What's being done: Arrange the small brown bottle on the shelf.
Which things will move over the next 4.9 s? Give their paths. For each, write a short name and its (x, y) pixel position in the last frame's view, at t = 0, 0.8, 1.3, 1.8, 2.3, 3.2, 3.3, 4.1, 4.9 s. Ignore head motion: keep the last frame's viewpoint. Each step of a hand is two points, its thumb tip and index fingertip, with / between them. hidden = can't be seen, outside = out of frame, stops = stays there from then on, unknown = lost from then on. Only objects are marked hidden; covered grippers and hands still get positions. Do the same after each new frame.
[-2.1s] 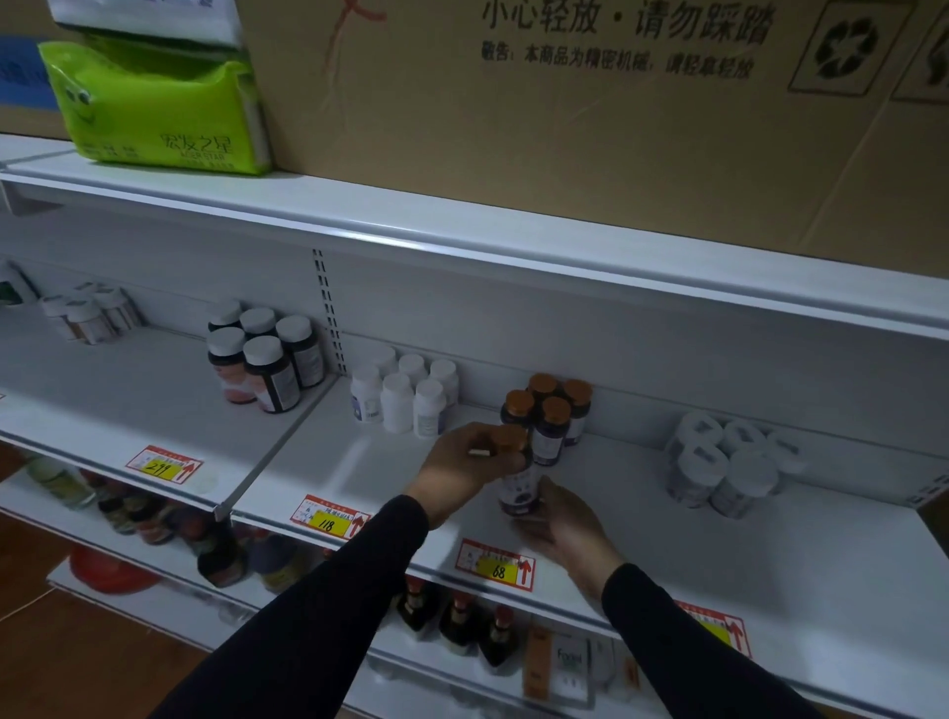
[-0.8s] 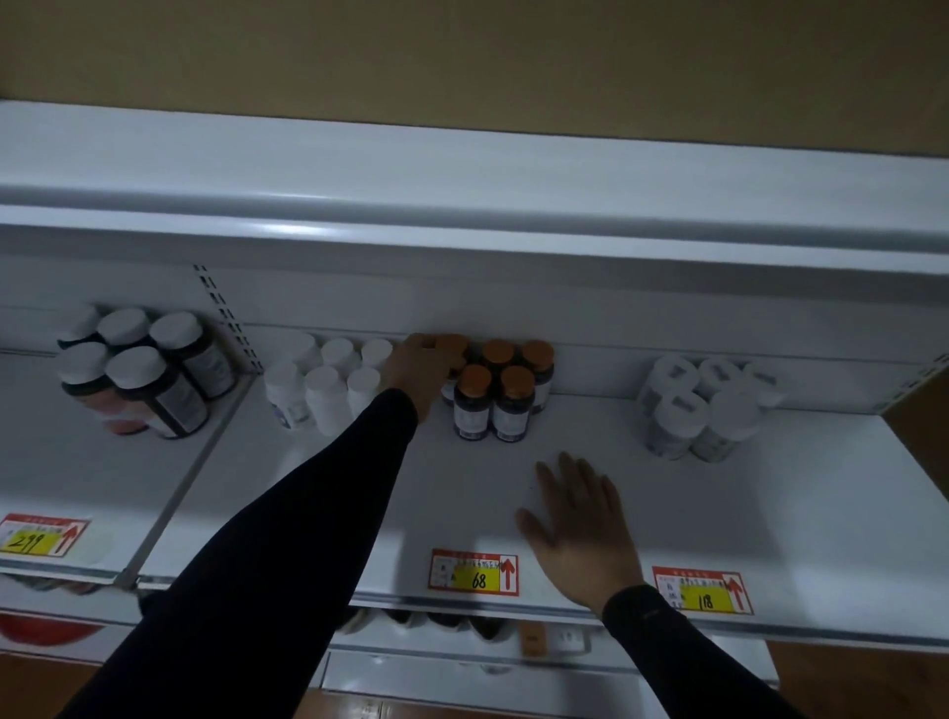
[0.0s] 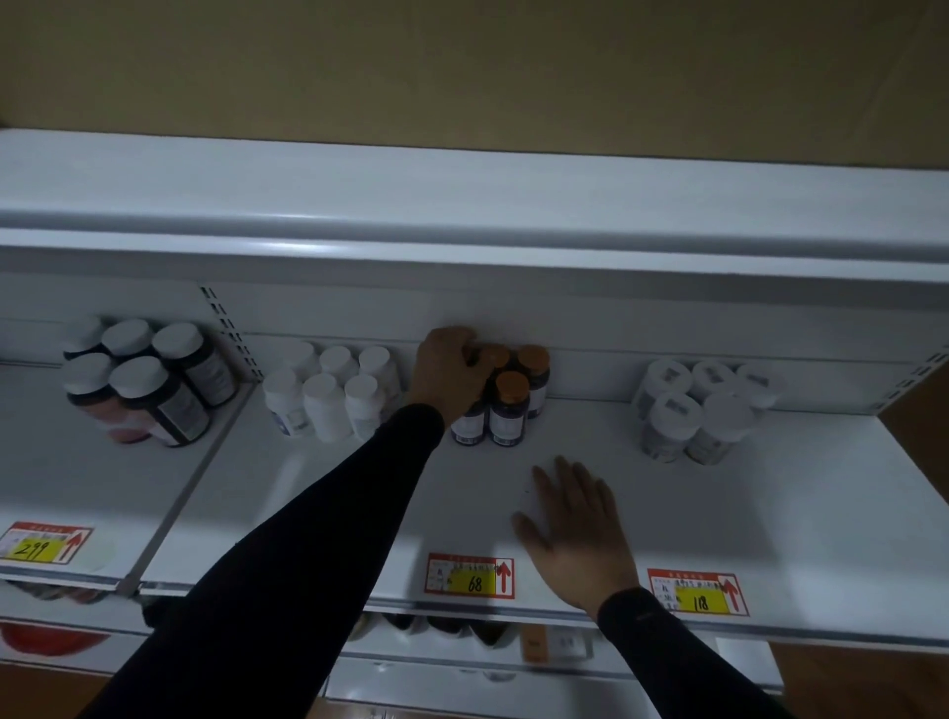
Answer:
small brown bottle with orange cap: (497, 360) (496, 362) (495, 361) (495, 360) (482, 335) (474, 409) (477, 413) (478, 440) (494, 441)
left hand: (492, 353)/(479, 360) (497, 350)/(486, 361) (508, 349)/(486, 363) (503, 347)/(485, 356) (474, 300)/(464, 340) (445, 371)/(453, 393) (444, 374)/(455, 396) (453, 400)/(470, 406) (457, 407)/(473, 412)
right hand: (524, 506)/(543, 486) (523, 517)/(544, 487) (521, 515)/(542, 486) (522, 519)/(541, 489) (523, 516)/(537, 465) (501, 445)/(499, 424) (510, 444)/(501, 431) (507, 460)/(497, 457) (532, 446)/(494, 477)

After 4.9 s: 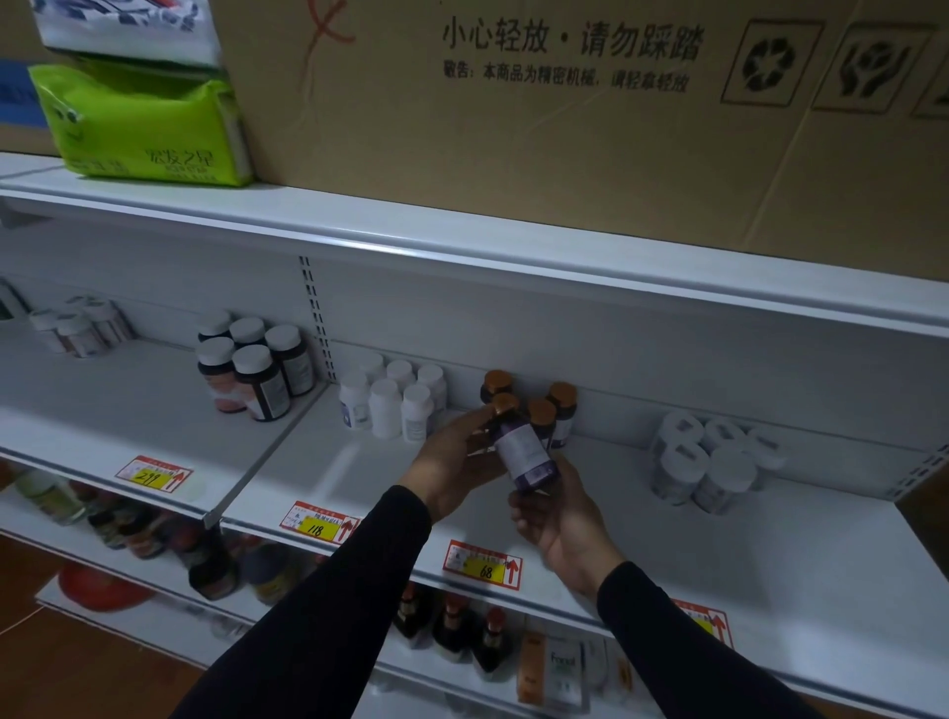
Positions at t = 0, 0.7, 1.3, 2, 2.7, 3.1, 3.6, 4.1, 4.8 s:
small brown bottle with orange cap: (520, 446) (520, 448) (519, 446) (506, 473) (523, 467) (522, 443) (525, 355) (533, 371) (532, 387)
left hand: (495, 410)/(507, 418) (499, 407)/(505, 427) (501, 407)/(503, 429) (490, 431)/(503, 453) (526, 467)/(522, 439) (529, 422)/(525, 402) (530, 324)/(514, 345) (539, 354)/(530, 363) (540, 380)/(529, 383)
right hand: (551, 455)/(516, 477) (547, 446)/(510, 480) (543, 447)/(510, 480) (521, 447)/(487, 501) (533, 472)/(514, 475) (550, 465)/(535, 473) (552, 525)/(571, 536) (553, 534)/(577, 525) (552, 540)/(576, 515)

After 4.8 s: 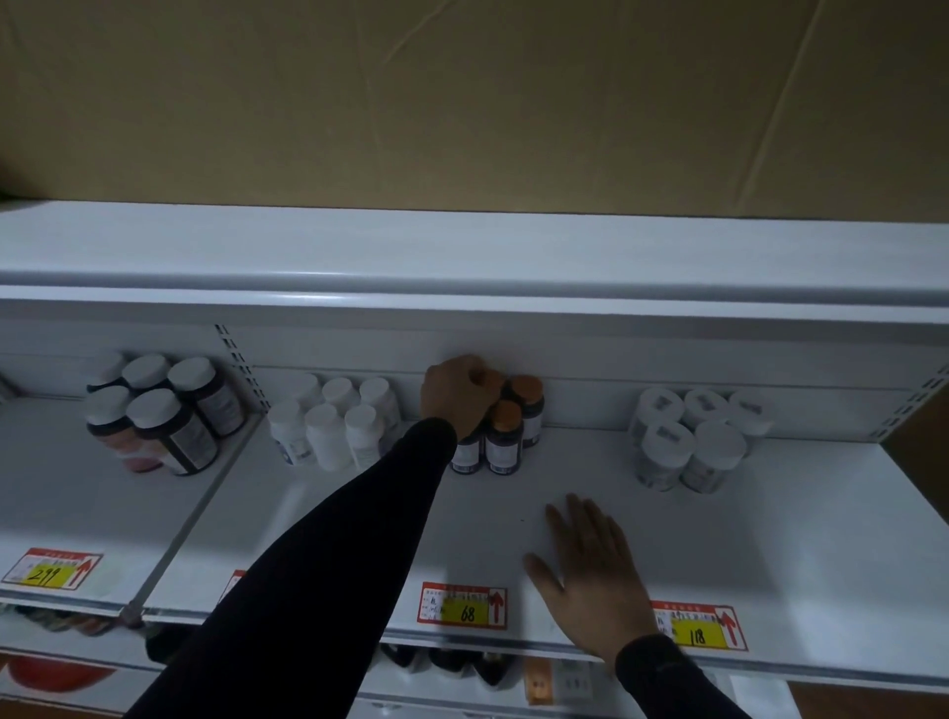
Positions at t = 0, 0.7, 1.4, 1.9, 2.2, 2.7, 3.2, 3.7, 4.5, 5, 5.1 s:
small brown bottle with orange cap: (526, 408) (534, 410) (537, 396) (549, 414) (539, 452) (527, 474) (527, 472) (527, 474) (535, 480) (519, 506) (520, 508)
left hand: (498, 380)/(487, 384) (547, 400)/(522, 405) (541, 380)/(530, 387) (535, 373)/(517, 357) (529, 413)/(519, 420) (503, 438)/(514, 434) (499, 442)/(510, 436) (496, 433)/(506, 440) (502, 451)/(508, 459) (495, 466)/(518, 493) (495, 469)/(516, 498)
right hand: (537, 558)/(560, 521) (536, 554)/(560, 522) (536, 556)/(560, 523) (576, 507)/(576, 483) (544, 487)/(544, 473) (566, 486)/(530, 511) (568, 482)/(533, 501) (558, 480)/(530, 499) (568, 476)/(524, 542) (542, 486)/(503, 568) (542, 488)/(504, 571)

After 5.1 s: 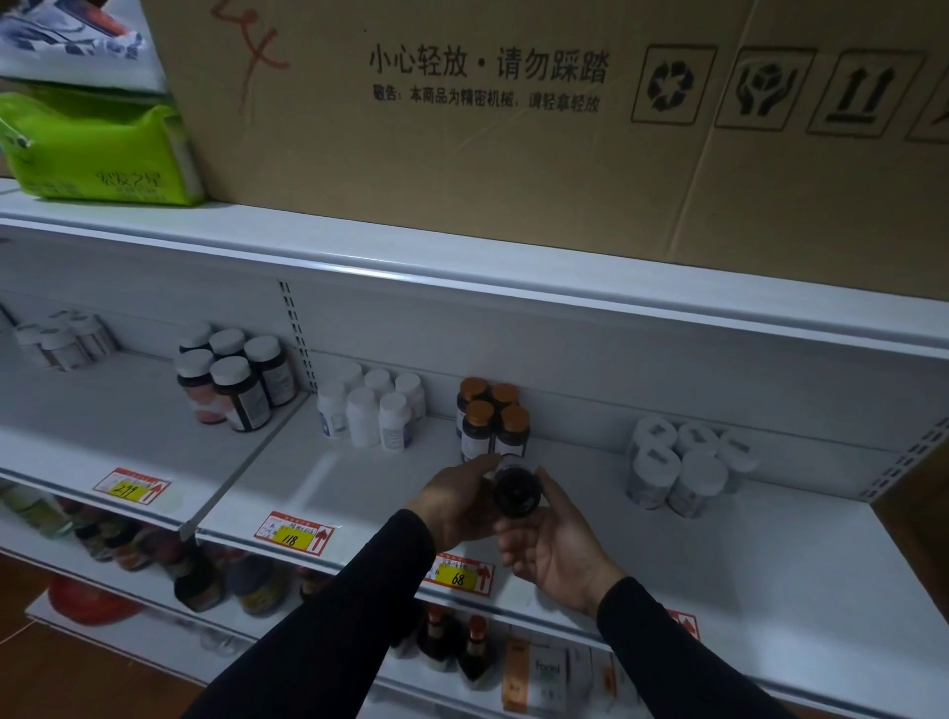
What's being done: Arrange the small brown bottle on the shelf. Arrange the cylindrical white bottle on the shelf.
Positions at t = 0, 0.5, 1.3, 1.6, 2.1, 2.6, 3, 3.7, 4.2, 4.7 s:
small brown bottle with orange cap: (515, 489) (526, 475) (524, 486) (533, 484) (560, 439) (546, 424) (544, 421) stops
left hand: (498, 455)/(513, 484) (525, 486)/(526, 445) (531, 483)/(527, 462) (542, 484)/(538, 461) (505, 536)/(481, 514) (502, 531)/(479, 500) (502, 531)/(479, 498) (502, 532)/(479, 510) (549, 499)/(539, 458) (706, 501)/(679, 456)
right hand: (534, 472)/(493, 534) (538, 481)/(517, 498) (544, 479)/(530, 482) (517, 498)/(529, 463) (549, 457)/(558, 431) (530, 441)/(546, 413) (536, 449)/(544, 435) (552, 446)/(561, 429) (639, 492)/(655, 454) (783, 544)/(801, 501)

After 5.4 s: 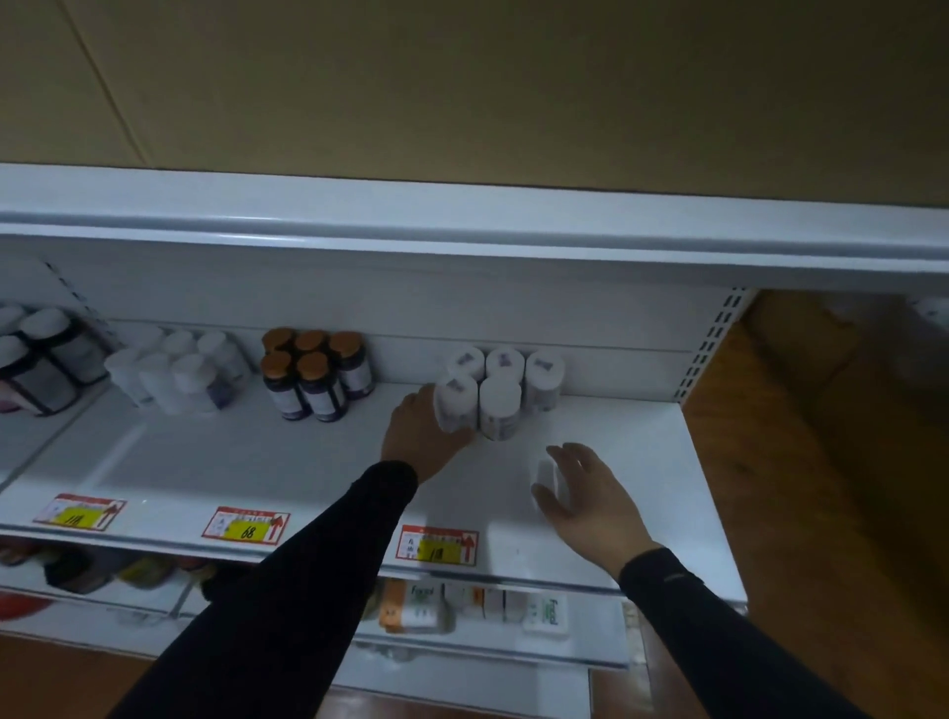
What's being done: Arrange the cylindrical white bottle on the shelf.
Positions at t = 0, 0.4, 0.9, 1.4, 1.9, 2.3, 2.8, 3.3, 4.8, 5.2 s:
cylindrical white bottle with lid sticker: (455, 403) (455, 403) (473, 416) (491, 439) (487, 434) (481, 441) (484, 441) (492, 451) (467, 461) (472, 444)
left hand: (478, 432)/(448, 414) (477, 419)/(450, 397) (486, 413)/(481, 402) (473, 407)/(487, 408) (462, 408)/(473, 405) (457, 409)/(469, 396) (453, 402)/(470, 407) (463, 411)/(475, 407) (441, 420)/(468, 447) (474, 468)/(463, 415)
right hand: (537, 482)/(551, 442) (529, 481)/(543, 444) (489, 444)/(497, 418) (498, 453)/(494, 428) (476, 461)/(492, 421) (509, 438)/(485, 441) (504, 439)/(484, 439) (500, 434)/(469, 453) (487, 444)/(460, 467) (494, 448)/(474, 446)

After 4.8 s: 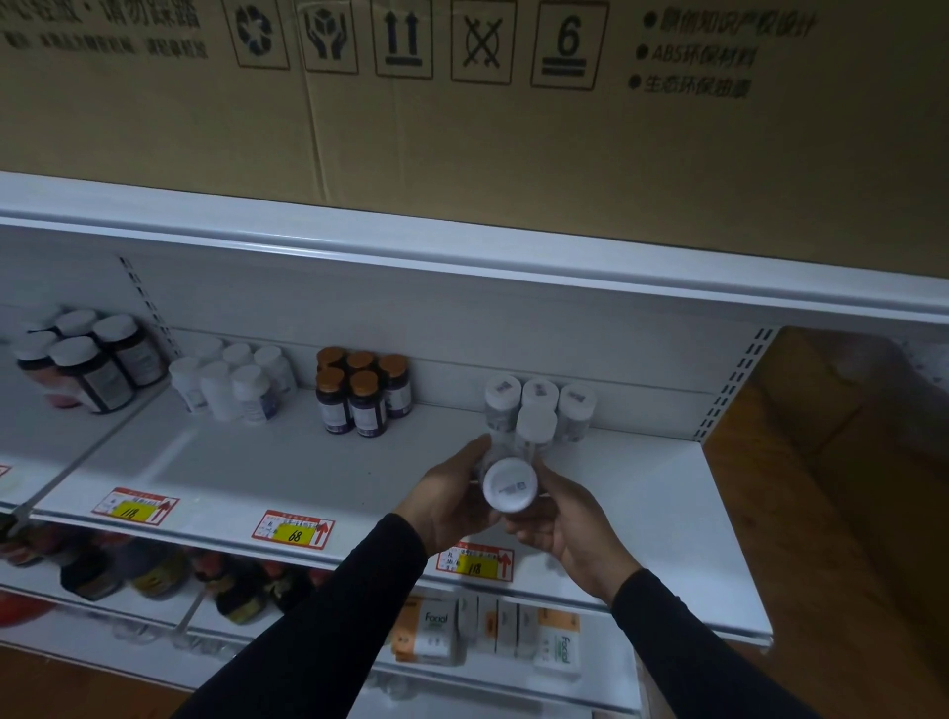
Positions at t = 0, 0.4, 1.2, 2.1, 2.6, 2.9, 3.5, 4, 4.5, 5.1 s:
cylindrical white bottle with lid sticker: (509, 479) (515, 463) (490, 456) (498, 425) hidden hidden hidden hidden hidden (501, 422)
cylindrical white bottle with plain lid: (535, 431) (535, 431) (535, 431) (535, 431) (540, 424) (544, 422) (549, 407) (550, 430) (544, 430) (532, 435)
left hand: (491, 438)/(513, 465) (526, 482)/(513, 434) (506, 460)/(486, 433) (511, 430)/(491, 409) (546, 432)/(517, 398) (546, 447)/(521, 415) (558, 410)/(543, 402) (538, 394)/(543, 400) (541, 399)/(543, 403) (530, 391)/(540, 403)
right hand: (534, 462)/(506, 483) (538, 467)/(518, 465) (540, 485)/(538, 478) (535, 517)/(557, 489) (540, 516)/(558, 480) (537, 515)/(558, 485) (568, 480)/(569, 469) (559, 437)/(554, 434) (547, 434)/(545, 426) (547, 436)/(538, 437)

